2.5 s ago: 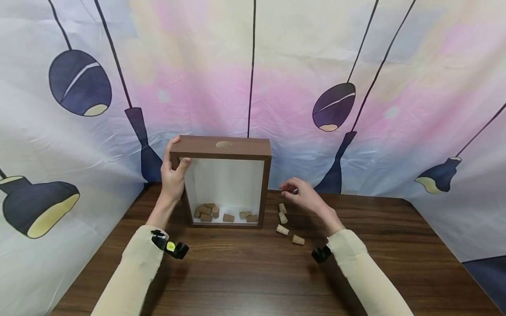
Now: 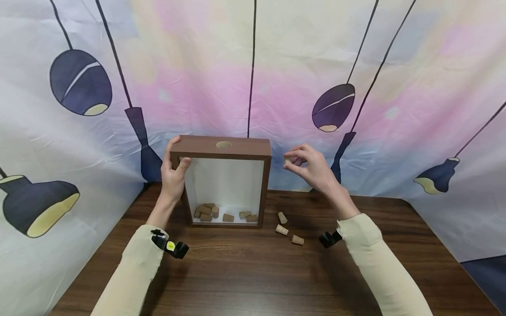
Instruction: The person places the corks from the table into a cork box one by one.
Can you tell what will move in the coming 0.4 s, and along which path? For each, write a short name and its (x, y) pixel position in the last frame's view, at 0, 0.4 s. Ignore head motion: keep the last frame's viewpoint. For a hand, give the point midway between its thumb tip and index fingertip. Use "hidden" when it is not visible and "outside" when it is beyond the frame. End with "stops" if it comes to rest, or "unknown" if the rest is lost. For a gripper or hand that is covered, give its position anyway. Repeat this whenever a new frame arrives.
tan wine cork: (287, 163) (282, 145)
right hand: (278, 162) (272, 147)

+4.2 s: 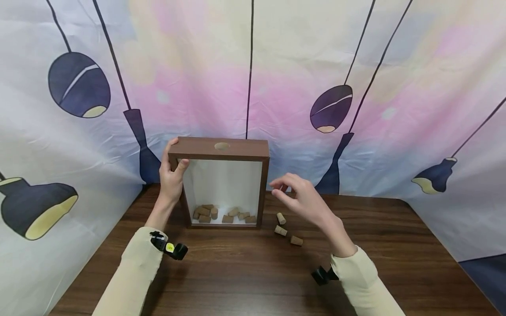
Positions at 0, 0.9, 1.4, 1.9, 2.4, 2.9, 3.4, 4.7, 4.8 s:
darker tan wine cork: (296, 241) (296, 241) (295, 240) (295, 238) (292, 231) (286, 213) (283, 189) (242, 143) (236, 142)
right hand: (265, 189) (278, 231) (285, 239) (288, 241) (284, 232) (279, 214) (274, 192) (236, 147) (231, 146)

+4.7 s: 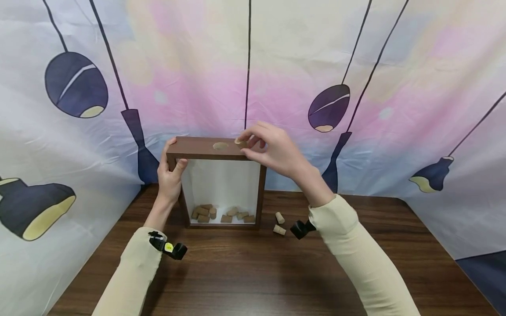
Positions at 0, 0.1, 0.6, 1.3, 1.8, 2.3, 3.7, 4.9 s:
darker tan wine cork: (240, 143) (234, 142) (217, 143) (228, 212) stops
right hand: (233, 147) (229, 146) (210, 144) (219, 139) (245, 135) (262, 146) (268, 204) (272, 217)

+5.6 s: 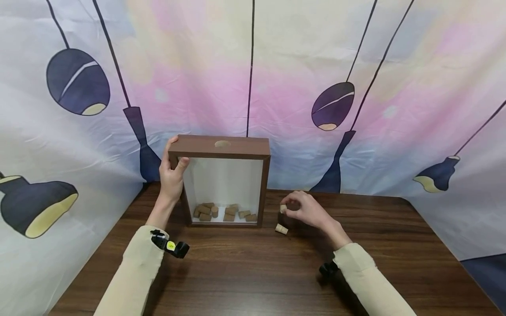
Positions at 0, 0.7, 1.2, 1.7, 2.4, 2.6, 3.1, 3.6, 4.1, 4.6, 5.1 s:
tan wine cork: (283, 209) (286, 193) (286, 175) (281, 152) (247, 143) (236, 144) (227, 146) (223, 143) (212, 207) stops
right hand: (275, 209) (279, 193) (279, 175) (274, 152) (240, 142) (230, 144) (218, 147) (215, 141) (225, 143) (257, 147) (272, 168)

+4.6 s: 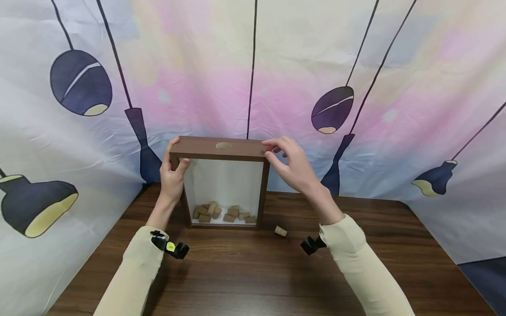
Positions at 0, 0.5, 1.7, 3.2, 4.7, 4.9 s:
pale tan wine cork: (281, 232) (281, 232) (281, 232) (277, 225) (277, 171) (274, 162)
right hand: (258, 148) (272, 169) (274, 221) (271, 226) (271, 172) (268, 165)

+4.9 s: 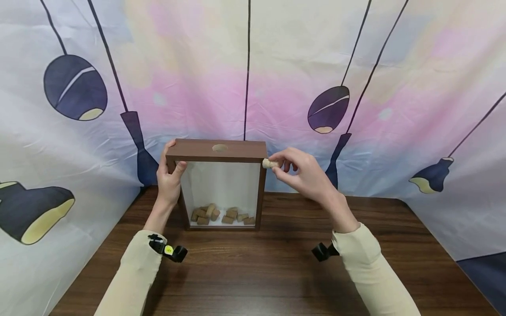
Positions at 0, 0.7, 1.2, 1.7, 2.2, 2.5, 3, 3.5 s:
pale tan wine cork: (270, 163) (238, 146) (230, 148) (221, 148) (215, 147) (218, 146) (222, 147) (220, 216)
right hand: (265, 166) (234, 147) (224, 147) (215, 145) (206, 144) (210, 143) (213, 144) (219, 142)

